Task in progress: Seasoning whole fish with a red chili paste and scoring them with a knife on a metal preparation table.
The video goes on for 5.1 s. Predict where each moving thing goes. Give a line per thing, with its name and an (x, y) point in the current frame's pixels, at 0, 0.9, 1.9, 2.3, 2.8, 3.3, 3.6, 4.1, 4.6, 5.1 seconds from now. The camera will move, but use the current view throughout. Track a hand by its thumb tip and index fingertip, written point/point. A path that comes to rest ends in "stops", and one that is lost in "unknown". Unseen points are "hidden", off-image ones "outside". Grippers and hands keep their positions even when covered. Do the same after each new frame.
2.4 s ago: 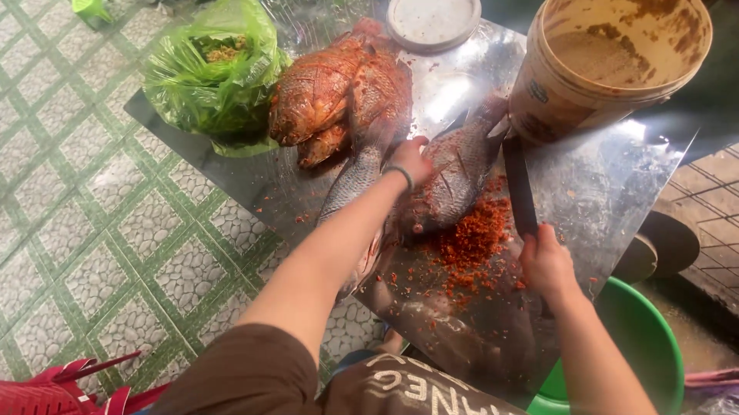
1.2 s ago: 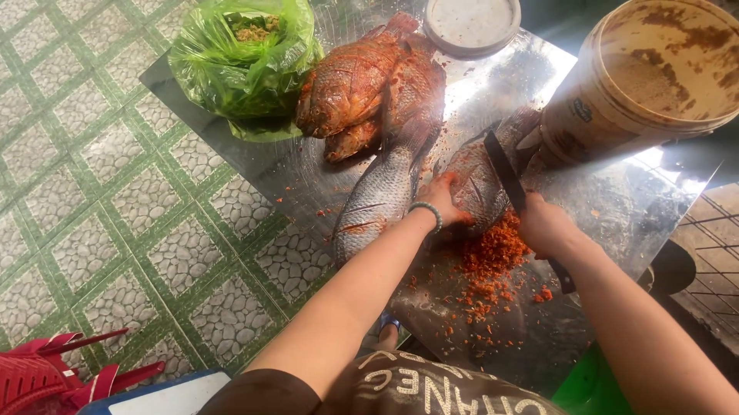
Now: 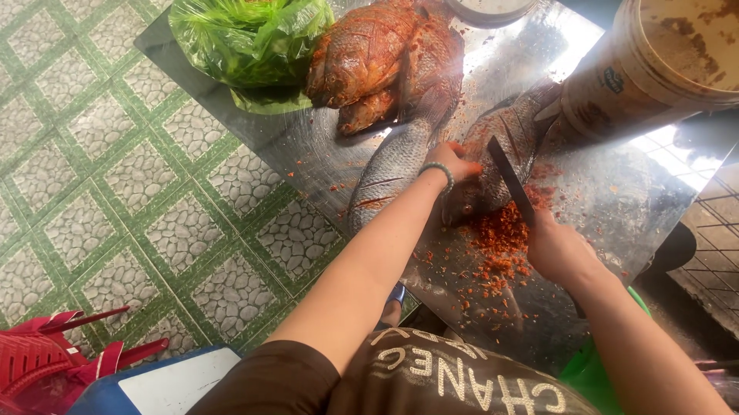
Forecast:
dark-bladed kitchen knife: (515, 188) (503, 194) (516, 247) (446, 186) (424, 198) (406, 210) (390, 189) (424, 244) (393, 208) (447, 254)
silver whole fish: (388, 175) (388, 175) (408, 184) (399, 187) (376, 197) (356, 195) (356, 194) (365, 196) (370, 195) (375, 193)
left hand: (481, 171)/(462, 152) (478, 162)/(455, 151) (394, 213)/(367, 182) (400, 246)/(353, 186) (341, 228)/(317, 191) (316, 200)/(300, 165) (320, 204)/(305, 161) (329, 204)/(304, 162) (333, 207)/(305, 174) (339, 206)/(311, 171)
right hand: (538, 232)/(542, 226) (527, 249)/(532, 237) (530, 297)/(536, 298) (481, 221)/(488, 217) (456, 230)/(462, 224) (428, 252)/(437, 248) (406, 225)/(414, 217) (439, 288)/(448, 282) (420, 251)/(429, 246) (476, 292)/(483, 289)

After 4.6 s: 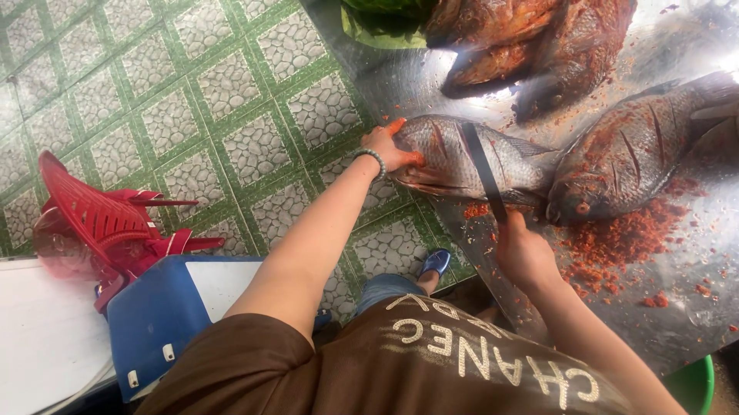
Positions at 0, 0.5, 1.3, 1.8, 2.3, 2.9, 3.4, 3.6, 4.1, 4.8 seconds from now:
dark-bladed kitchen knife: (486, 179) (524, 243) (496, 200) (458, 174) (432, 144) (534, 245) (546, 267) (565, 272) (584, 194) (546, 206)
silver whole fish: (464, 159) (471, 158) (485, 164) (483, 166) (486, 160) (480, 160) (518, 185) (517, 169) (529, 167) (503, 197)
left hand: (421, 162)/(400, 120) (428, 161)/(407, 119) (437, 168)/(415, 137) (428, 174)/(422, 149) (429, 167)/(417, 149) (425, 178)/(424, 144) (473, 252)/(497, 226) (479, 254)/(484, 224) (517, 236)/(482, 170) (495, 271)/(472, 200)
right hand: (502, 231)/(513, 228) (546, 291)/(554, 291) (520, 245)/(526, 237) (486, 220)/(492, 211) (465, 193)/(465, 181) (544, 288)/(546, 294) (539, 261)/(539, 265) (571, 294)/(563, 291) (581, 246)/(591, 244) (560, 253)/(570, 247)

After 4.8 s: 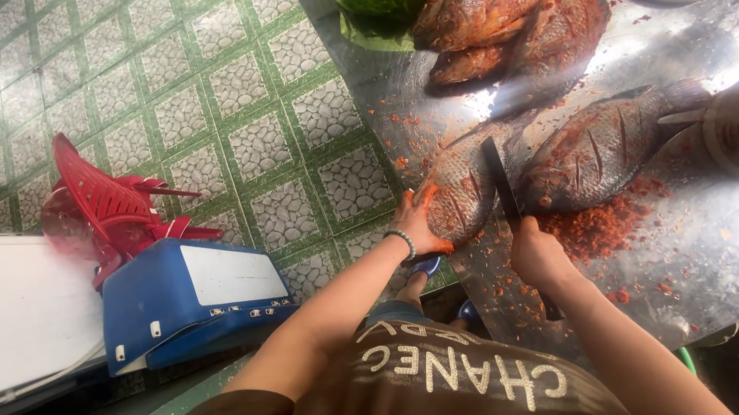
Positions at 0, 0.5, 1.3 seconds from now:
dark-bladed kitchen knife: (505, 190) (495, 140) (467, 144)
silver whole fish: (468, 182) (470, 177) (465, 163)
right hand: (516, 236)/(527, 231) (503, 191)/(512, 183) (482, 188)/(490, 179)

